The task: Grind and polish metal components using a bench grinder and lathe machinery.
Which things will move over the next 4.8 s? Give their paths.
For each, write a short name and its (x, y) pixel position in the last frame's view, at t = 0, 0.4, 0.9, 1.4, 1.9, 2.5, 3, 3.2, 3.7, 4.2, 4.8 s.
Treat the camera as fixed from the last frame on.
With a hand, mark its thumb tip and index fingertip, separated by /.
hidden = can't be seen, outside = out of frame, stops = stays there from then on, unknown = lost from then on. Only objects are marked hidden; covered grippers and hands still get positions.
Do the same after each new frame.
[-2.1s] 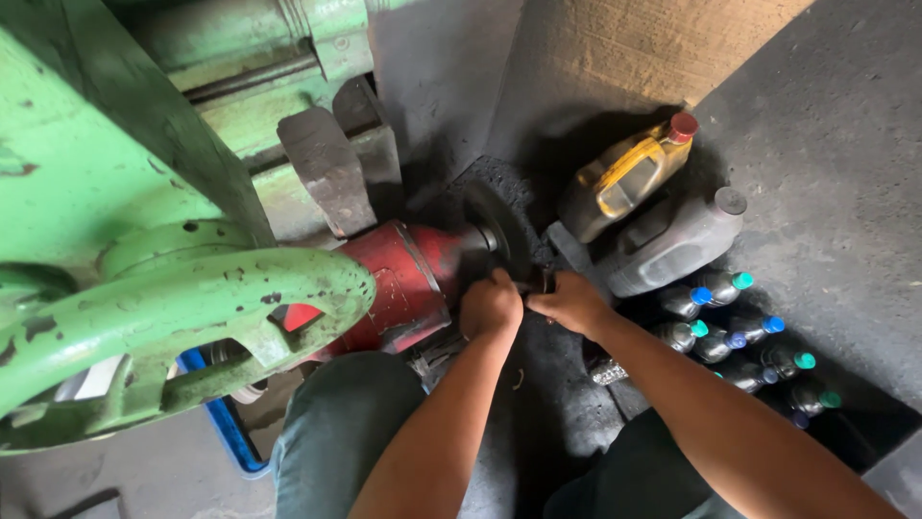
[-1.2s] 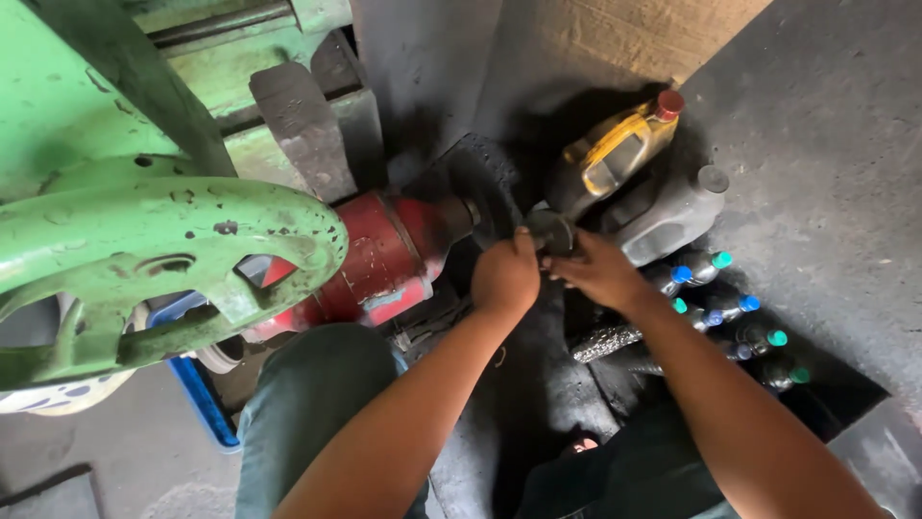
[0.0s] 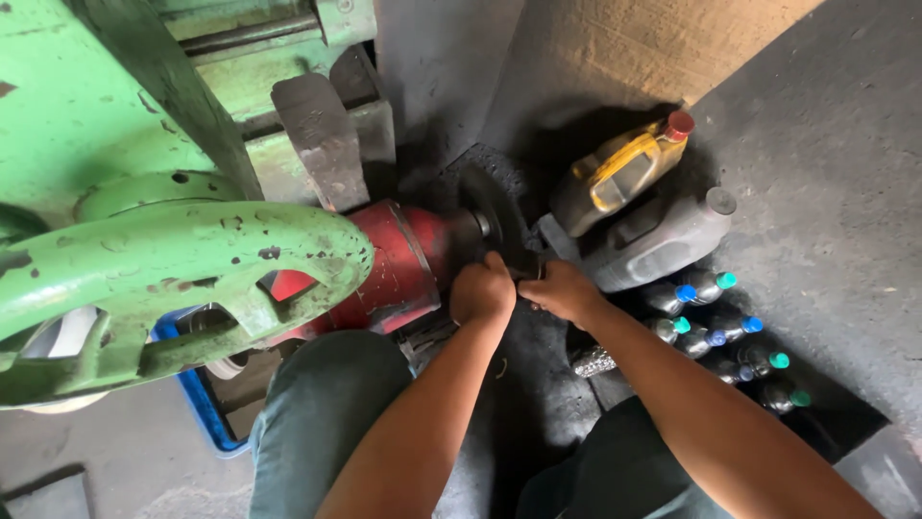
round metal disc with shaft: (536, 272) (549, 247) (549, 253) (544, 273) (541, 281) (551, 253) (610, 232) (572, 271) (537, 277) (538, 267) (546, 270)
left hand: (487, 252)/(491, 282) (511, 241)/(519, 266) (530, 243)/(528, 272) (498, 259)/(501, 280) (494, 265)/(496, 288) (514, 240)/(524, 268) (537, 196)/(562, 242) (528, 255)/(562, 282) (503, 275)/(537, 279) (503, 273)/(528, 267) (518, 271)/(546, 270)
right hand: (524, 288)/(532, 296) (543, 276)/(547, 251) (542, 287)/(544, 266) (529, 292)/(536, 297) (528, 295)/(541, 307) (549, 274)/(550, 272) (607, 255)/(593, 244) (576, 286)/(573, 281) (538, 291)/(535, 287) (528, 277)/(529, 279) (551, 282)/(549, 283)

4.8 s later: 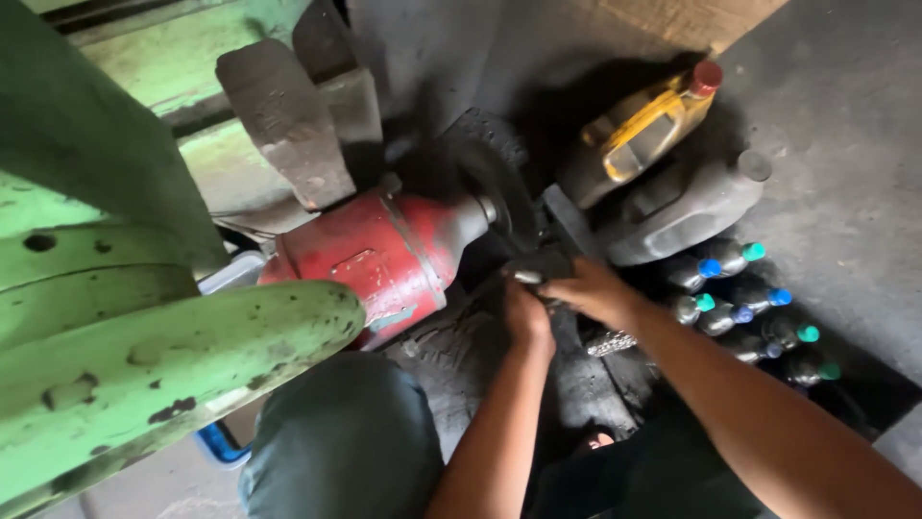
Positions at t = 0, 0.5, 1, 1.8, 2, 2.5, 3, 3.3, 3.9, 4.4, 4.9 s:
round metal disc with shaft: (540, 274) (535, 272) (533, 266) (529, 263) (529, 261) (527, 271) (538, 294) (531, 270) (538, 289) (526, 272) (599, 251)
left hand: (509, 274)/(539, 270) (501, 279)/(532, 268) (494, 277)/(527, 271) (497, 277)/(528, 275) (496, 276)/(528, 270) (491, 282)/(525, 282) (509, 293)/(538, 284) (494, 285)/(523, 270) (504, 282)/(536, 270) (497, 282)/(524, 265) (529, 256)/(550, 254)
right hand: (545, 291)/(544, 290) (535, 294)/(533, 285) (525, 286)/(529, 290) (523, 285)/(523, 286) (525, 285)/(524, 285) (526, 294)/(523, 289) (545, 314)/(547, 299) (524, 290)/(528, 295) (547, 303)/(547, 286) (524, 290)/(533, 288) (589, 302)/(579, 259)

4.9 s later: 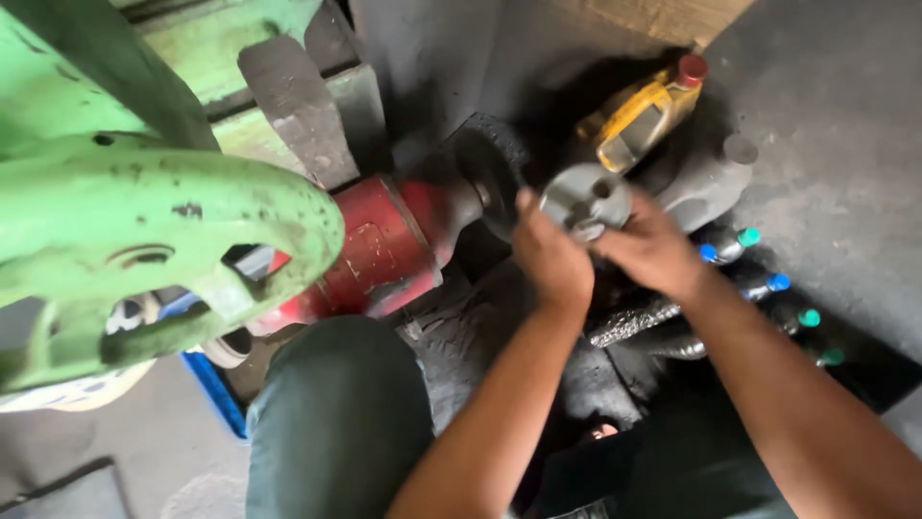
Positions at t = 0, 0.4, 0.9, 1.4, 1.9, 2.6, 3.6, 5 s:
round metal disc with shaft: (586, 200) (664, 245) (551, 265) (554, 251) (543, 245) (552, 242) (549, 245) (564, 244)
left hand: (527, 211)/(548, 214) (606, 206)/(597, 242) (526, 270)/(521, 270) (538, 274)/(521, 265) (524, 260)/(520, 263) (535, 260)/(524, 262) (537, 268)/(522, 266) (554, 264)/(544, 259)
right hand: (580, 242)/(569, 208) (639, 274)/(628, 238) (553, 298)/(575, 262) (551, 284)/(575, 264) (543, 248)/(566, 251) (547, 242)/(567, 243) (555, 253)/(570, 257) (568, 276)/(592, 252)

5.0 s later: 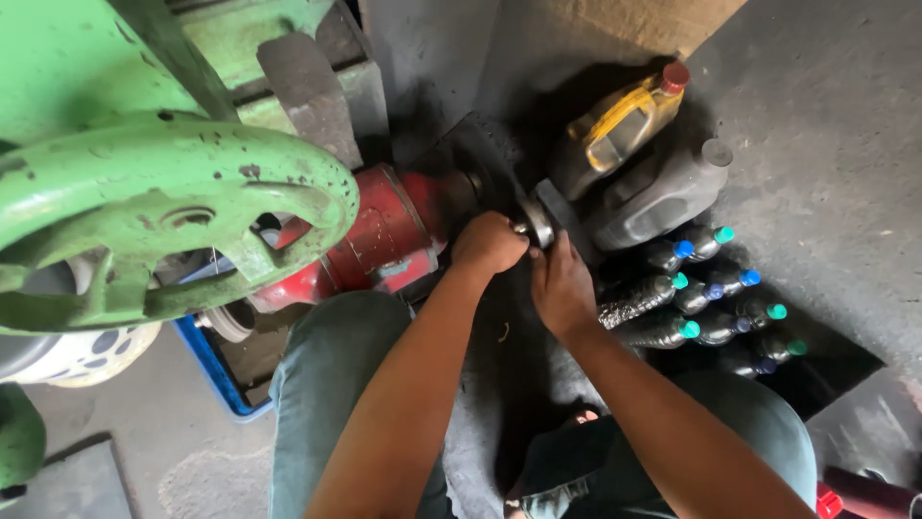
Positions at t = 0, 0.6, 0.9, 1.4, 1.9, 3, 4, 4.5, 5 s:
round metal disc with shaft: (534, 222) (535, 218) (525, 217) (523, 242) (520, 240) (526, 239) (528, 230) stops
left hand: (524, 241)/(516, 237) (526, 237)/(514, 237) (518, 232)/(507, 229) (507, 262)/(495, 250) (511, 266)/(495, 254) (511, 255)/(500, 254) (522, 246)/(508, 243) stops
right hand: (536, 253)/(561, 231) (531, 232)/(553, 224) (531, 253)/(550, 233) (517, 272)/(535, 255) (519, 266)/(532, 259) (526, 242)/(543, 247) (524, 248)/(545, 235) stops

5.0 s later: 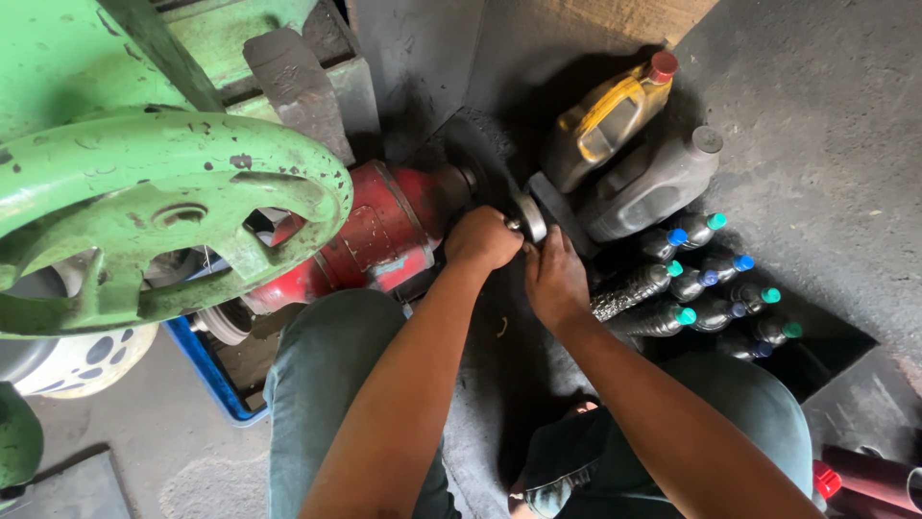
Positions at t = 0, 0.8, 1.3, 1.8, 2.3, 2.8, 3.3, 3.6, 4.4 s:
round metal disc with shaft: (529, 219) (530, 217) (529, 219) (527, 213) (530, 221) (531, 222) (525, 239) (527, 237) (538, 230)
left hand: (522, 240)/(508, 236) (525, 240)/(505, 236) (521, 244)/(503, 238) (514, 234)/(508, 235) (524, 239)/(509, 237) (522, 243)/(507, 239) (513, 263)/(497, 259) (503, 261)/(499, 258) (528, 246)/(513, 247)
right hand: (530, 246)/(550, 228) (531, 243)/(550, 232) (531, 244)/(550, 234) (529, 229)/(552, 216) (531, 252)/(552, 232) (532, 251)/(553, 232) (525, 259)/(540, 259) (528, 257)/(543, 263) (542, 258)/(557, 242)

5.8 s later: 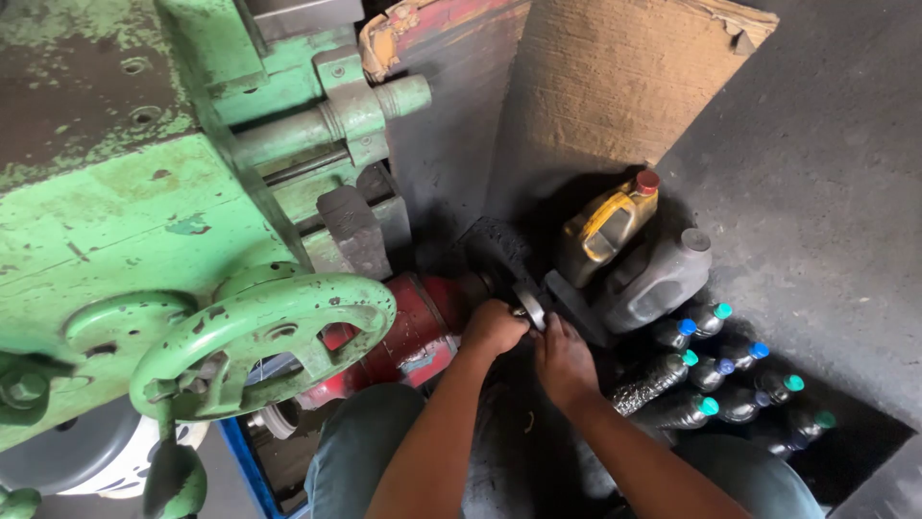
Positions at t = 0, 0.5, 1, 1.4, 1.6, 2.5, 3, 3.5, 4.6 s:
round metal disc with shaft: (529, 307) (534, 317) (531, 315) (560, 281) (579, 293) (558, 308) (550, 309) (552, 310) (565, 303)
left hand: (526, 318)/(516, 320) (528, 333)/(516, 330) (527, 335)/(514, 336) (569, 306)/(560, 306) (589, 314)/(584, 304) (558, 323)/(569, 309) (546, 325)/(565, 309) (543, 325)/(565, 313) (561, 321)/(565, 310)
right hand: (537, 334)/(553, 314) (540, 339)/(552, 329) (533, 321)/(548, 331) (601, 290)/(555, 285) (619, 267)/(540, 273) (578, 272)/(561, 290) (567, 278)/(556, 297) (562, 281)/(557, 304) (576, 293)/(578, 269)

